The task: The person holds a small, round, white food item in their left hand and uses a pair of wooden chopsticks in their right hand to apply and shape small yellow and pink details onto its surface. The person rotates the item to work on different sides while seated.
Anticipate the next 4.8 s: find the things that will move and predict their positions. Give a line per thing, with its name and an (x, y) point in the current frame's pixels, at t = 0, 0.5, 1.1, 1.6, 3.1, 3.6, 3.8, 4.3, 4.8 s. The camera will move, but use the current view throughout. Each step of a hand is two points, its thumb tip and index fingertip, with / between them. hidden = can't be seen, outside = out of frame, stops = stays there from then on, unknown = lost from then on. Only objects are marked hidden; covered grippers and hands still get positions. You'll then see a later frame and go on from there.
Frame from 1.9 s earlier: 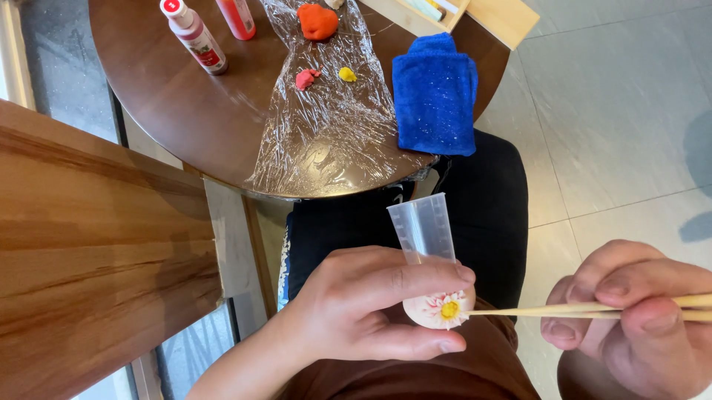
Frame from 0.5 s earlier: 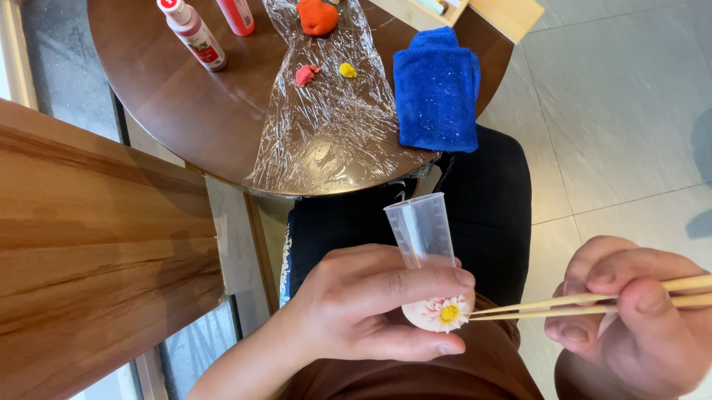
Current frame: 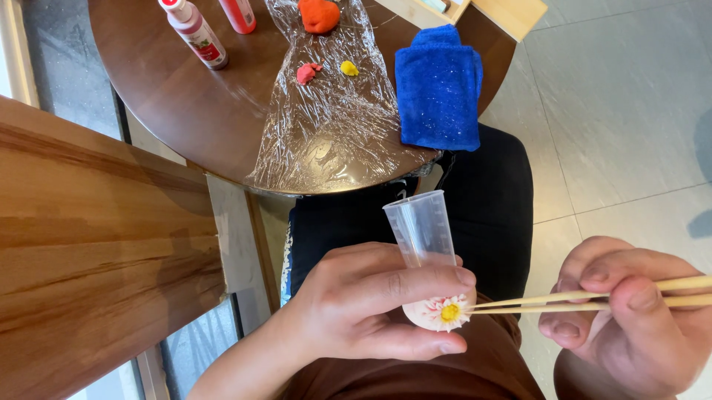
round white pastry with flower decorations: (439, 308) (439, 309) (441, 312) (443, 311) (432, 299) (408, 295) (415, 314) (436, 335) (433, 339)
pair of wooden chopsticks: (601, 300) (602, 299) (605, 306) (602, 311) (616, 189) (543, 112) (603, 154) (590, 324) (582, 320)
clear plastic measuring cup: (421, 231) (421, 232) (423, 234) (424, 233) (415, 227) (396, 225) (407, 240) (439, 257) (436, 260)
left hand: (460, 348)/(463, 286) (461, 349)/(462, 284) (461, 353)/(467, 286) (464, 350)/(466, 285) (453, 340)/(454, 276) (424, 344)/(426, 273) (426, 362)/(436, 290) (445, 383)/(463, 312) (440, 387)/(460, 316)
right hand: (619, 291)/(586, 287) (621, 288)/(584, 285) (622, 292)/(587, 296) (631, 295)/(589, 302) (637, 173)/(599, 176) (535, 96)/(528, 98) (620, 137)/(591, 135) (660, 315)/(601, 308) (631, 309)/(584, 305)

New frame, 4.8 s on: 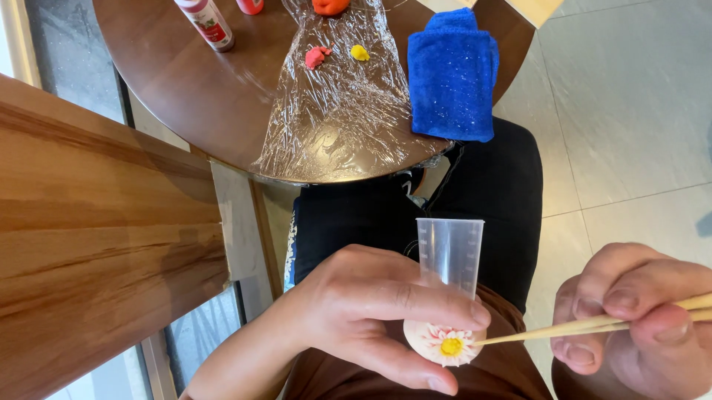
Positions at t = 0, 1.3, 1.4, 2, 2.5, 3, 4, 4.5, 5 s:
round white pastry with flower decorations: (445, 339) (444, 334) (444, 333) (444, 331) (445, 332) (446, 330) (443, 316) (455, 297) (456, 302)
pair of wooden chopsticks: (603, 323) (615, 321) (614, 318) (608, 313) (606, 318) (606, 319) (606, 318) (610, 339) (612, 342)
clear plastic measuring cup: (449, 257) (444, 252) (444, 251) (442, 249) (443, 248) (443, 248) (435, 236) (437, 221) (441, 225)
left hand: (451, 388)/(474, 316) (451, 383)/(471, 312) (452, 381)/(471, 314) (454, 378)/(473, 310) (457, 376)/(472, 311) (457, 375)/(473, 310) (458, 362)/(470, 294) (473, 348)/(470, 268) (475, 355)/(476, 273)
right hand: (658, 315)/(606, 308) (668, 303)/(614, 299) (660, 305)/(610, 299) (634, 296)/(596, 293) (637, 301)/(596, 302) (643, 301)/(594, 308) (651, 305)/(614, 302) (696, 356)/(651, 337) (708, 362)/(642, 340)

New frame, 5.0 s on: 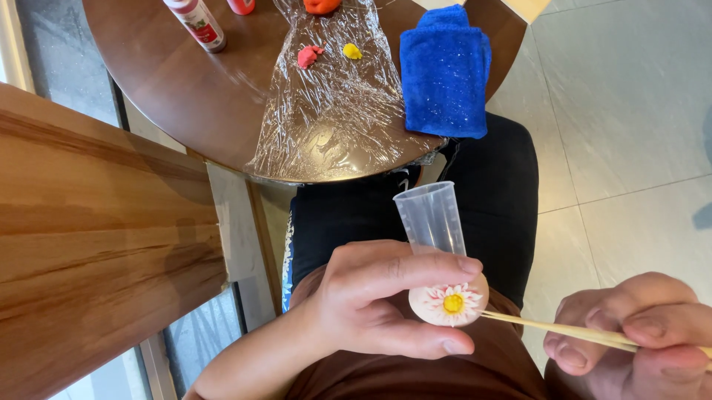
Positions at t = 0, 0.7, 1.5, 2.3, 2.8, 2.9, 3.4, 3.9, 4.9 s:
round white pastry with flower decorations: (448, 298) (448, 299) (447, 299) (446, 300) (442, 296) (443, 296) (444, 298) (442, 296) (403, 260)
pair of wooden chopsticks: (603, 336) (601, 332) (603, 330) (603, 316) (599, 312) (600, 310) (602, 316) (601, 322) (550, 110)
clear plastic measuring cup: (433, 222) (431, 223) (430, 223) (419, 224) (416, 221) (416, 221) (417, 223) (415, 220) (375, 194)
left hand: (467, 350)/(467, 269) (466, 351)/(465, 269) (464, 350)/(464, 269) (469, 346)/(459, 272) (466, 341)/(457, 269) (465, 339)/(457, 268) (468, 340)/(462, 273) (466, 334)/(458, 269) (428, 304)/(411, 233)
right hand: (697, 354)/(632, 333) (687, 349)/(627, 330) (678, 337)/(621, 322) (641, 310)/(597, 300) (622, 302)/(594, 296) (622, 302)/(593, 297) (631, 303)/(589, 303) (648, 315)/(600, 315) (544, 88)/(533, 92)

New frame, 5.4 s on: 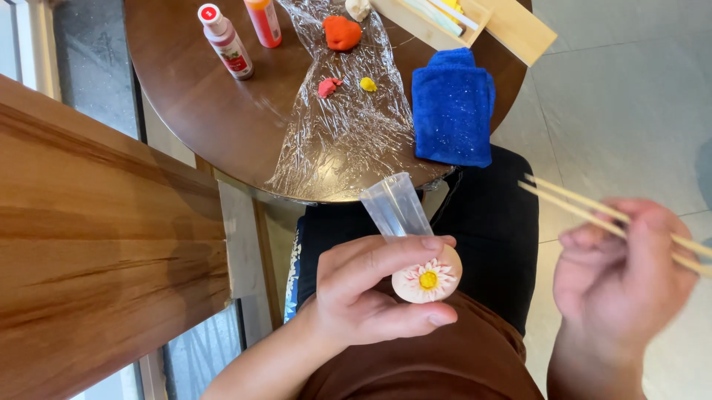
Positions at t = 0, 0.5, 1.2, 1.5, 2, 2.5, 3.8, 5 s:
round white pastry with flower decorations: (427, 274) (447, 280) (445, 281) (444, 279) (441, 277) stops
pair of wooden chopsticks: (621, 223) (589, 356) (585, 350) (586, 349) (594, 341) (586, 326) (581, 320) (585, 330)
clear plastic measuring cup: (398, 210) (411, 211) (409, 212) (408, 209) (403, 209) (387, 221) stops
left hand: (453, 321)/(434, 249) (475, 327)/(453, 252) (473, 329)/(450, 253) (472, 326)/(448, 250) (467, 325)/(444, 248) (471, 322)/(429, 254) stops
right hand: (648, 213)/(615, 207) (676, 397)/(623, 360) (658, 390)/(609, 347) (654, 385)/(607, 342) (641, 371)/(623, 342) (624, 322)/(585, 316) (598, 309)/(564, 306) (608, 321)/(581, 325)

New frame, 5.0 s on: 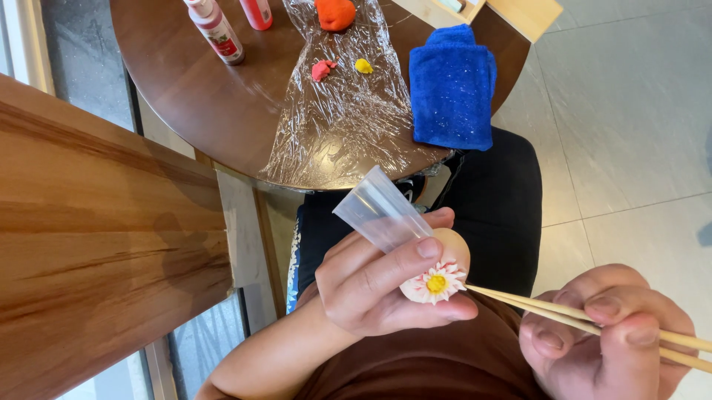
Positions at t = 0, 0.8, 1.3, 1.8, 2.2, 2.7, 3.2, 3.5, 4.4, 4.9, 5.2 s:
round white pastry with flower decorations: (436, 270) (360, 140) (368, 126) (369, 131) (369, 130) (365, 137) (430, 205) (442, 209) (488, 287) stops
pair of wooden chopsticks: (592, 321) (621, 264) (615, 260) (573, 153) (568, 146) (566, 177) (657, 225) (658, 227) (629, 335) (619, 338) (610, 335)
clear plastic measuring cup: (383, 211) hidden hidden (361, 155) (362, 156) (350, 163) (398, 232) (419, 245) (436, 260) (432, 254) (429, 258)
left hand: (471, 313)/(432, 247) (338, 118)/(357, 132) (375, 131)/(365, 120) (365, 186)/(334, 134) (381, 167)/(355, 105) (384, 161)/(367, 140) (430, 225)/(411, 183) (460, 243)/(433, 176) (512, 329)/(485, 240) (513, 324)/(489, 237) (511, 327)/(492, 241)
right hand: (617, 313)/(588, 316) (661, 260)/(643, 259) (654, 251)/(619, 245) (564, 130)/(549, 133) (560, 125)/(551, 127) (545, 143)/(525, 143) outside/(672, 214) outside/(659, 256) outside/(693, 335) outside/(675, 339) (710, 349)/(665, 334)

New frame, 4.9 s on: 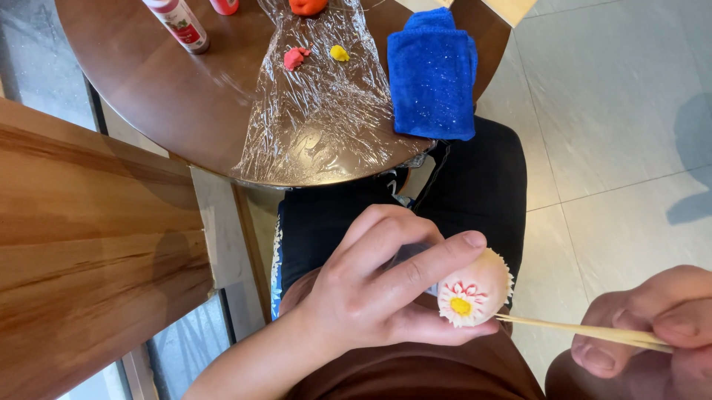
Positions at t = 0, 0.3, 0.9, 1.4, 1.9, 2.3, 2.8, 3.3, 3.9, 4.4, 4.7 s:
left hand: (501, 326)/(474, 236) (499, 329)/(477, 241) (497, 331)/(477, 245) (495, 332)/(477, 246) (494, 322)/(467, 242) (490, 318)/(469, 241) (492, 320)/(469, 242) (490, 324)/(465, 246) (490, 323)/(465, 247) (487, 321)/(464, 243) (486, 319)/(459, 243)
right hand: (705, 349)/(662, 332) (697, 342)/(653, 328) (690, 334)/(647, 323) (680, 332)/(643, 320) (704, 338)/(662, 327) (684, 322)/(630, 315) (678, 311)/(621, 306) (668, 313)/(617, 308) (608, 323)/(633, 312) (655, 327)/(623, 319) (684, 328)/(632, 323)

